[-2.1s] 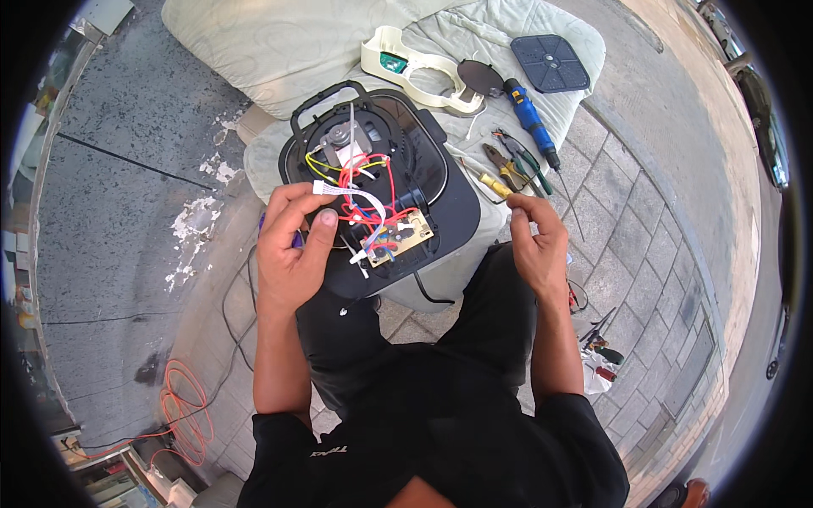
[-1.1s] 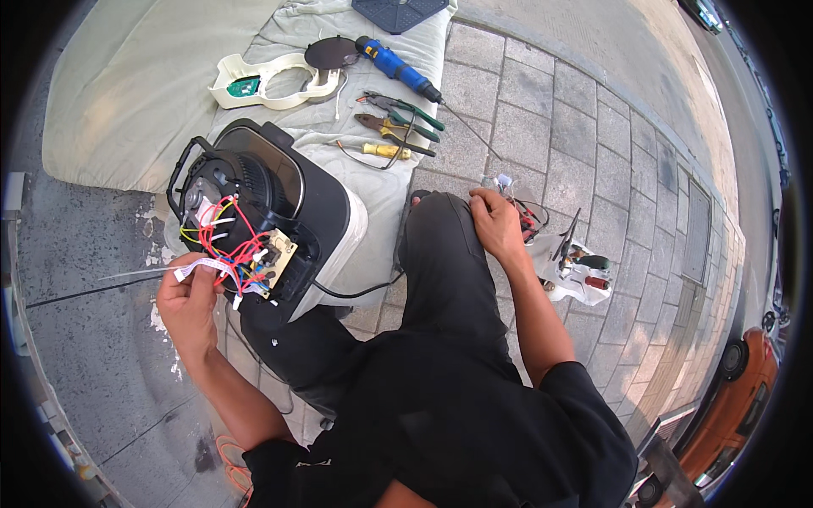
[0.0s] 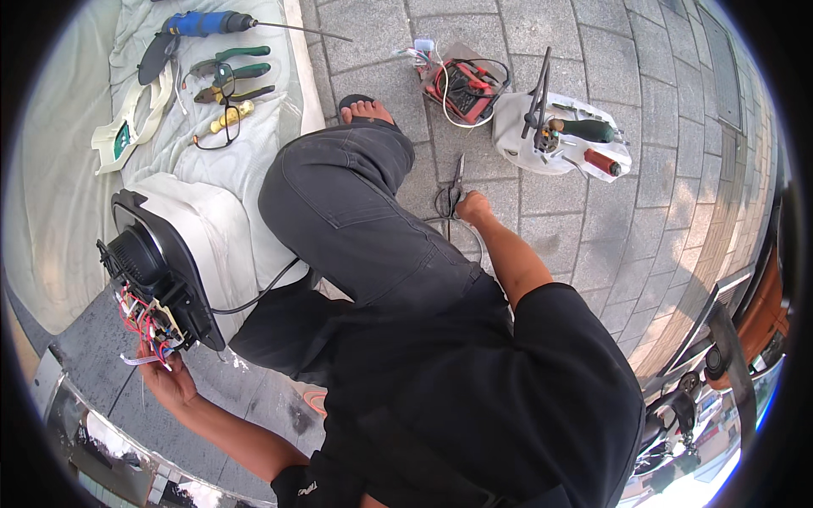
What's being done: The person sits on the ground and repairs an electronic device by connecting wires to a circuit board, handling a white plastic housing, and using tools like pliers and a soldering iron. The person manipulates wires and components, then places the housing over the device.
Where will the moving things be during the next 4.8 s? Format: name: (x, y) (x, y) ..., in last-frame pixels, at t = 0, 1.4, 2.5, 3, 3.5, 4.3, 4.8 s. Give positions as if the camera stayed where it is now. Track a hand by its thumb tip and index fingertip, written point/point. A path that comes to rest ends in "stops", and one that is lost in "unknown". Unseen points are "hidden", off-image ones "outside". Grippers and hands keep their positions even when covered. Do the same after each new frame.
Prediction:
black-handled scissors: (453, 193) (338, 187) (127, 339) (123, 337) (401, 106) (522, 164) (522, 164)
left hand: (138, 349)/(142, 332) (146, 325)/(149, 312) (145, 331)/(144, 323) (145, 331)/(145, 321) (375, 312)/(374, 315) (346, 307)/(344, 304) (234, 338)/(229, 335)
right hand: (461, 202)/(469, 204) (365, 187)/(372, 162) (138, 295)/(106, 287) (141, 285)/(111, 270) (420, 114)/(443, 101) (382, 95)/(387, 92) (195, 173)/(205, 159)

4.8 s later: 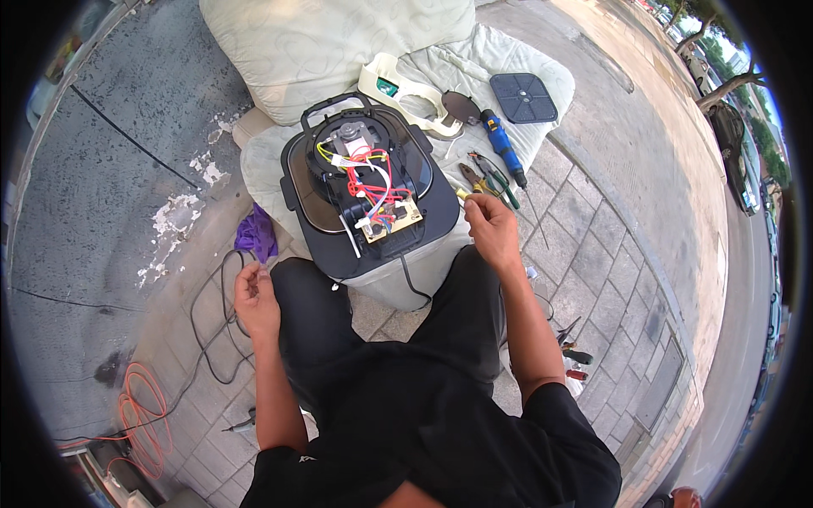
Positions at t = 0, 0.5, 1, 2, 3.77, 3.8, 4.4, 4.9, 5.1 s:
white plastic housing with ring handle and green circuit board: (406, 97) (406, 97) (406, 97) (402, 94) (408, 107) (396, 115) (352, 158) (364, 154) (356, 152)
left hand: (262, 273)/(258, 265) (285, 270)/(280, 263) (285, 269)/(280, 260) (286, 269)/(282, 259) (281, 241)/(273, 231) (279, 237)/(271, 225) (309, 196)/(309, 177) (304, 145)/(311, 148) (291, 137)/(301, 142)
right hand: (469, 204)/(468, 204) (467, 142)/(471, 143) (465, 124)/(466, 122) (413, 132)/(415, 122) (529, 117)/(486, 96) (518, 129)/(473, 107) (430, 162)/(410, 144) (430, 144)/(416, 146) (423, 133)/(405, 137)

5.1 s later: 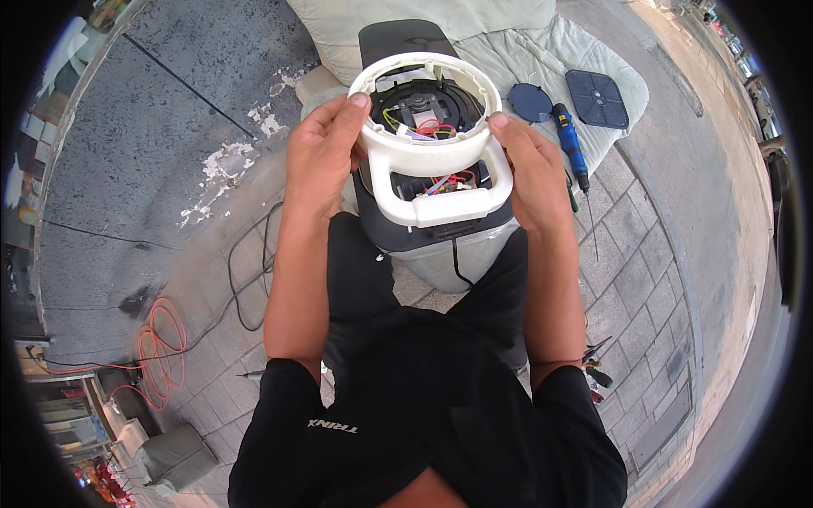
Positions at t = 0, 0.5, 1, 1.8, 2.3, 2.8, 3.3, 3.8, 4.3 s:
white plastic housing with ring handle and green circuit board: (426, 124) (423, 117) (426, 106) (418, 117) (426, 162) (389, 141) (385, 168) (506, 104) (459, 128)
left hand: (360, 99)/(369, 105) (358, 97)/(368, 108) (361, 87)/(375, 100) (330, 83)/(349, 80) (330, 106)/(363, 105) (310, 54)/(343, 53) (353, 54)/(375, 58) (254, 71)/(266, 61) (338, 176)/(335, 164)
right hand: (498, 117)/(478, 118) (488, 103)/(471, 115) (484, 92)/(469, 108) (485, 88)/(479, 87) (596, 80)/(557, 85) (578, 201)/(555, 38) (522, 237)/(471, 95) (541, 176)/(569, 101) (463, 206)/(539, 146)

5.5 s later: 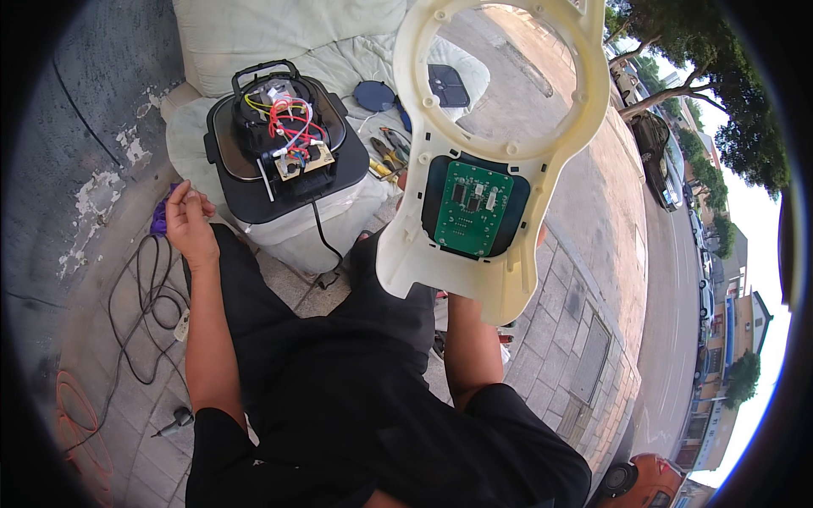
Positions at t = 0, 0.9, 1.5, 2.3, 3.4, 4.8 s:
white plastic housing with ring handle and green circuit board: (489, 159) (471, 160) (465, 161) (459, 157) (455, 152) (442, 158)
right hand: (515, 210)/(460, 163) (483, 183)/(423, 158) (503, 206)/(423, 158) (513, 218)/(420, 159) (511, 222)/(422, 168) (495, 217)/(447, 178)

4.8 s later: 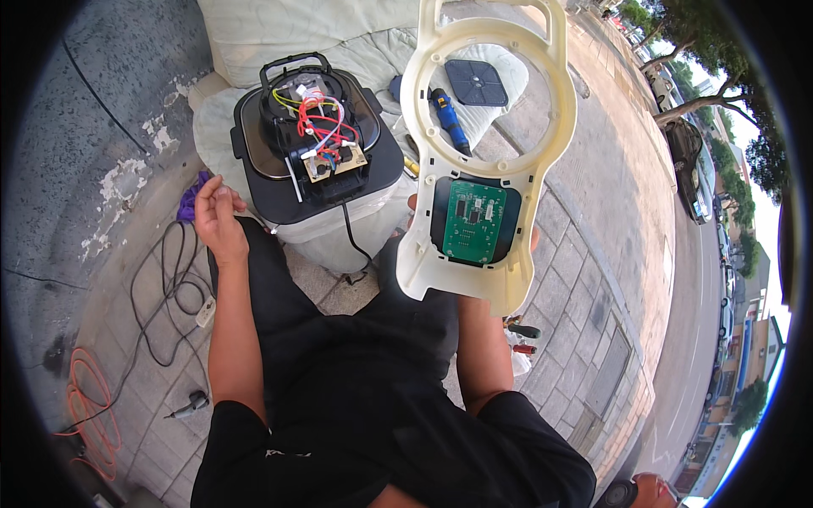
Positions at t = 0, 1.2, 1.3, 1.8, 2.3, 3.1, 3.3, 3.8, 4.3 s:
white plastic housing with ring handle and green circuit board: (480, 165) (479, 169) (480, 168) (477, 169) (476, 173) (479, 179) (473, 187) stops
left hand: (222, 190)/(220, 177) (222, 190)/(220, 178) (222, 191)/(220, 178) (221, 189)/(220, 177) (219, 188)/(218, 177) (211, 189)/(209, 177) (188, 205)/(188, 191) (199, 213)/(201, 199) (199, 214)/(201, 198)
right hand: (530, 230)/(484, 185) (526, 228)/(479, 187) (522, 228)/(474, 188) (523, 218)/(476, 180) (515, 215)/(465, 178) (517, 231)/(479, 200) (507, 230)/(471, 204) (497, 229)/(458, 203) (510, 239)/(476, 209)

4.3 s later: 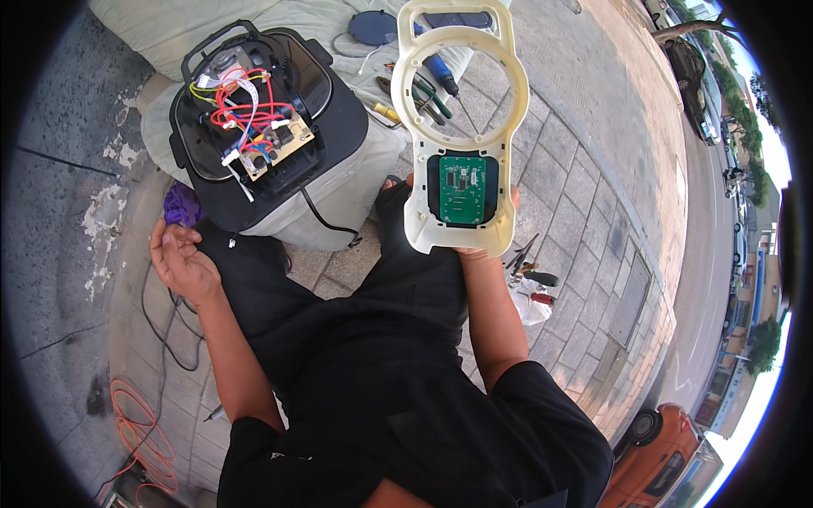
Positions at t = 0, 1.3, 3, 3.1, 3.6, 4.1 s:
right hand: (515, 188)/(469, 156) (506, 186)/(461, 156) (519, 191)/(450, 157) (519, 189)/(447, 156) stops

